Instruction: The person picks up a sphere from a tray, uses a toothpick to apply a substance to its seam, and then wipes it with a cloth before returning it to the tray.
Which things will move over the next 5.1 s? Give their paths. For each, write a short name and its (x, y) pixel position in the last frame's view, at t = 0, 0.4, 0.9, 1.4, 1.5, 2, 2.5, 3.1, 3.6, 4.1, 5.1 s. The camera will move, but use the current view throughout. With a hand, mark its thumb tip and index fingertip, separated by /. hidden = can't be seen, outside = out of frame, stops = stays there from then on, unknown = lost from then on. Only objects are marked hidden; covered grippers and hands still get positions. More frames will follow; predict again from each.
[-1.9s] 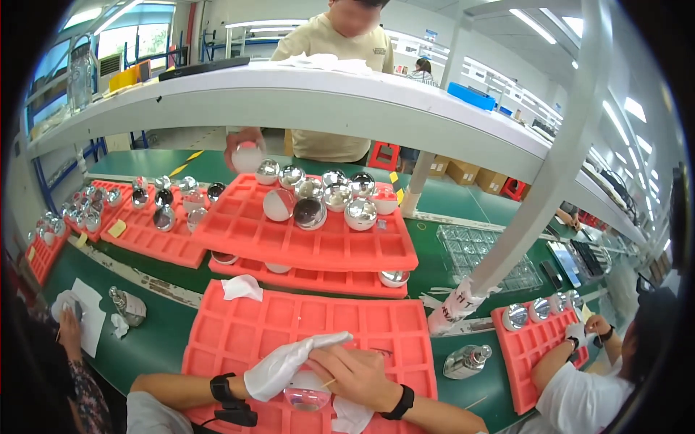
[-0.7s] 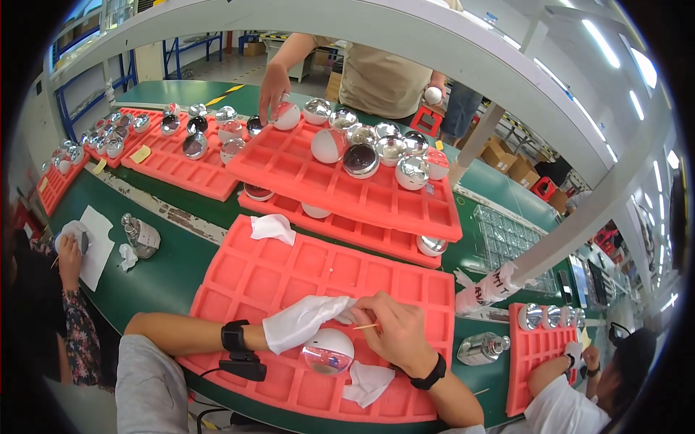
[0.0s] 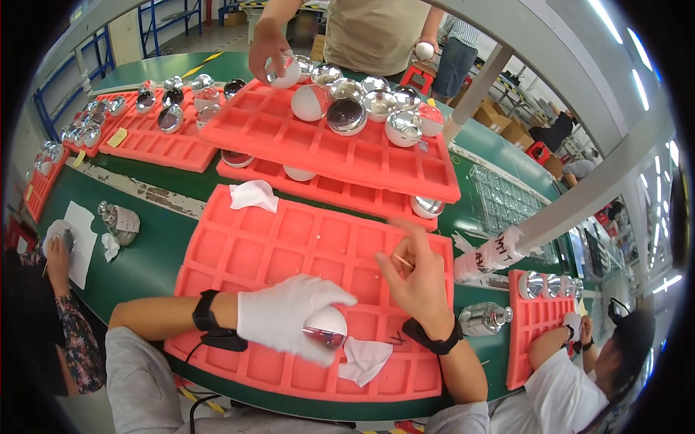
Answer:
white sphere with glossy dome: (325, 329) (325, 332) (320, 339) (314, 333) (311, 336) (303, 333) (307, 333) (307, 333) (302, 333) (319, 339) (323, 347)
thin wooden stick: (403, 260) (388, 248) (359, 273) (357, 272) (357, 272) (356, 271) (365, 287) (371, 291) (373, 285) (357, 333) (343, 347)
left hand: (335, 341)/(350, 304) (315, 358)/(344, 318) (313, 358)/(345, 326) (314, 360)/(340, 324) (313, 363)/(340, 333) (312, 341)/(331, 335) (309, 348)/(329, 331) (301, 358)/(329, 329) (288, 362)/(324, 329) (311, 364)/(343, 326) (316, 358)/(343, 321)
right hand: (382, 255)/(388, 245) (391, 257)/(390, 245) (372, 279)/(370, 271) (392, 256)/(377, 239) (375, 269)/(357, 249) (351, 260)/(340, 248) (360, 264)/(338, 260) (354, 266)/(341, 265) (356, 266)/(343, 266) (369, 331)/(361, 325) (360, 352)/(356, 342)

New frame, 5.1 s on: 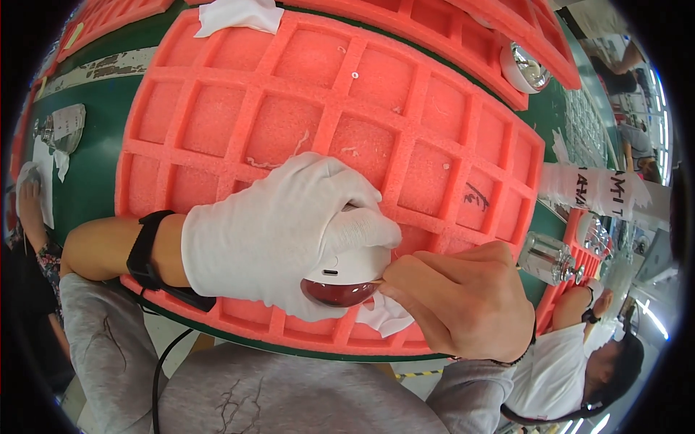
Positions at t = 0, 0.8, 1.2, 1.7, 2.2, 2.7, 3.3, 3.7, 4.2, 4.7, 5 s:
white sphere with glossy dome: (343, 273) (348, 278) (363, 280) (351, 276) (352, 255) (348, 257) (351, 265) (350, 270) (342, 277) stops
thin wooden stick: (378, 281) (368, 288) (373, 291) (373, 293) (373, 296) (353, 294) (480, 193) (478, 207) (475, 190) (462, 185) (442, 181)
left hand: (330, 287)/(386, 240) (335, 290)/(392, 240) (339, 294)/(399, 240) (322, 290)/(361, 241) (321, 293)/(359, 208) (323, 298)/(363, 225) (345, 280)/(375, 241) (344, 273)/(358, 256) (349, 275)/(357, 271) (350, 273)/(366, 284) (348, 276)/(363, 283)
right hand: (402, 291)/(400, 279) (390, 302)/(389, 286) (379, 301)/(401, 298) (527, 264)/(544, 190) (382, 283)/(383, 200) (361, 300)/(404, 229) (456, 205)/(413, 240) (417, 232)/(378, 259) (378, 239)/(368, 276) (369, 245)/(362, 280) (369, 239)/(363, 285)

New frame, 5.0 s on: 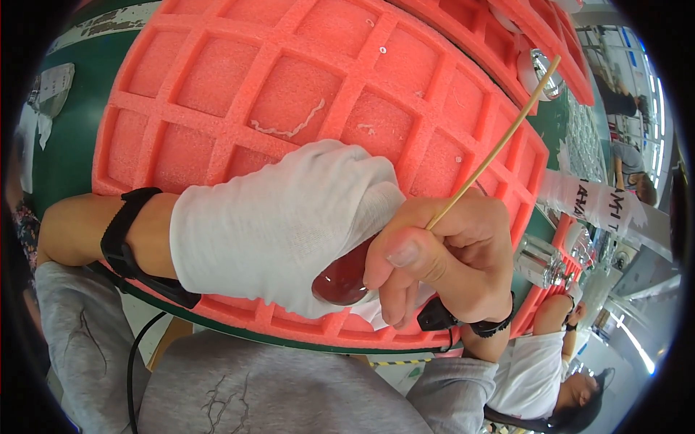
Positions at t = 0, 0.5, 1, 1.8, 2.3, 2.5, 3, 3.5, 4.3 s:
white sphere with glossy dome: (346, 272) (349, 271) (353, 269) (342, 260) (345, 266) (347, 259) (358, 261) (365, 267) (382, 287)
thin wooden stick: (476, 176) (502, 218) (503, 255) (469, 222) (448, 217) (435, 224) (507, 210) (503, 238) (507, 232)
left hand: (352, 266)/(369, 275) (343, 282)/(382, 248) (333, 292)/(391, 239) (335, 281)/(387, 231) (345, 273)/(373, 231) (346, 277)/(377, 227) (346, 279)/(384, 231) (349, 279)/(383, 229) (350, 252)/(385, 227)
right hand: (396, 229)/(379, 278) (383, 269)/(370, 289) (380, 293)/(363, 298) (387, 260)/(349, 275) (384, 259)/(335, 263) (382, 257)/(337, 267) (431, 249)/(410, 251) (385, 285)/(396, 273) (456, 282)/(427, 267)

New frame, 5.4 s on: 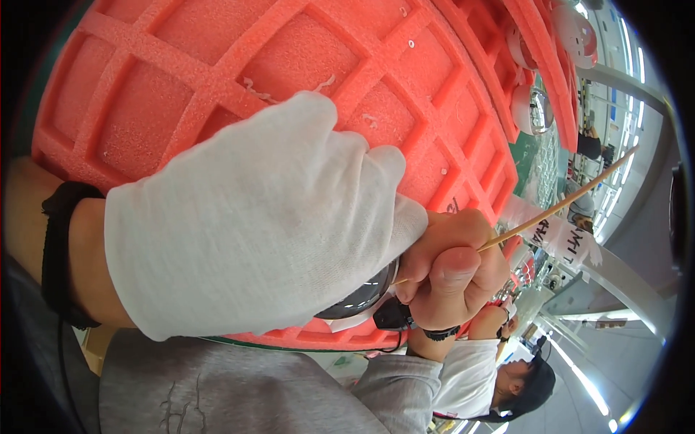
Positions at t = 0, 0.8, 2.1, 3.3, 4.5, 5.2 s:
white sphere with glossy dome: (362, 293) (329, 259) (324, 255) (331, 274) stops
thin wooden stick: (516, 230) (432, 299) (413, 297) (411, 323) hidden (524, 256)
left hand: (334, 253)/(339, 226) (287, 264)/(356, 204) (290, 270)/(370, 203) (304, 281)/(381, 237) (311, 287)/(361, 259) (331, 282)/(354, 280)
right hand: (438, 256)/(405, 257) (378, 279)/(398, 267) (390, 290)/(409, 257) (369, 299)/(392, 289) (451, 326)/(440, 296) (485, 287)/(426, 259)

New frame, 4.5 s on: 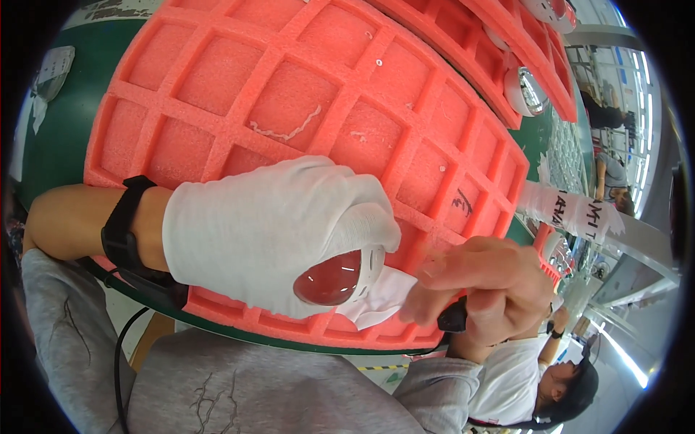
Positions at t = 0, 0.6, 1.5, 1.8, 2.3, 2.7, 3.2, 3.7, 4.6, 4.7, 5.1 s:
white sphere with glossy dome: (339, 276) (340, 272) (333, 278) (336, 279) (339, 274) (346, 278) (353, 276) (356, 283) (341, 280) (340, 276) (348, 280)
thin wooden stick: hidden (493, 225) (489, 234) (482, 212) (482, 212) (491, 235) (487, 210) (479, 178) (495, 264) (496, 273) (386, 357)
left hand: (328, 285)/(367, 256) (343, 278)/(362, 275) (339, 285)/(342, 263) (345, 277)/(348, 256) (347, 281)/(360, 270) (339, 280)/(356, 258) (333, 287)/(371, 254) (327, 261)/(365, 240) (326, 290)/(368, 242) (320, 299)/(371, 243) (325, 291)/(377, 231)
right hand: (438, 304)/(424, 275) (444, 255)/(408, 243) (399, 263)/(385, 267) (386, 254)/(379, 265) (407, 250)/(389, 260) (389, 268)/(387, 265) (431, 231)/(400, 248) (445, 203)/(400, 232) (404, 251)/(380, 268) (425, 280)/(391, 279) (368, 336)/(358, 311)

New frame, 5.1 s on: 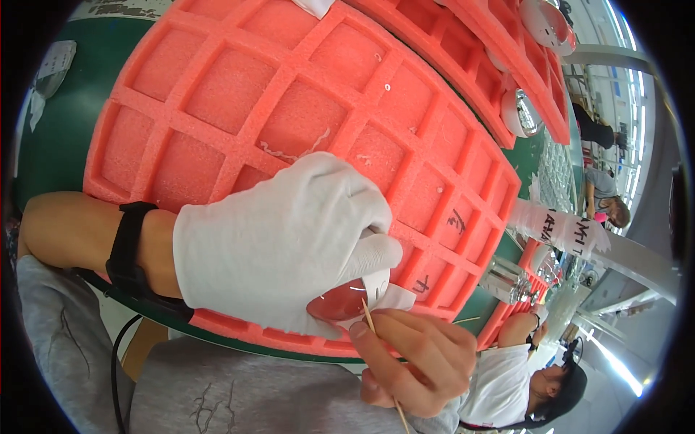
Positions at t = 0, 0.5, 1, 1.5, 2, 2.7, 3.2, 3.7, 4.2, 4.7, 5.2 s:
white sphere with glossy dome: (350, 295) (350, 295) (352, 302) (348, 290) (346, 291) (350, 300) (351, 303) (354, 304) (360, 306) (357, 298) (360, 298)
thin wooden stick: (387, 367) (394, 362) (368, 315) (358, 317) (378, 400) (362, 320) (360, 320) (358, 320) (356, 319) hidden hidden
left hand: (327, 305)/(379, 251) (327, 305)/(378, 263) (330, 297)/(380, 255) (328, 306)/(384, 249) (329, 308)/(388, 247) (328, 312)/(381, 267) (325, 306)/(379, 271) (342, 290)/(387, 265) (341, 290)/(380, 270) (336, 293)/(376, 265) (331, 301)/(377, 271)
right hand: (369, 348)/(362, 326) (385, 342)/(384, 311) (391, 338)/(383, 307) (375, 338)/(367, 307) (387, 331)/(380, 301) (385, 336)/(383, 307) (388, 328)/(377, 301) (392, 326)/(380, 300) (388, 342)/(384, 311) (389, 322)/(377, 298) (384, 325)/(379, 301)

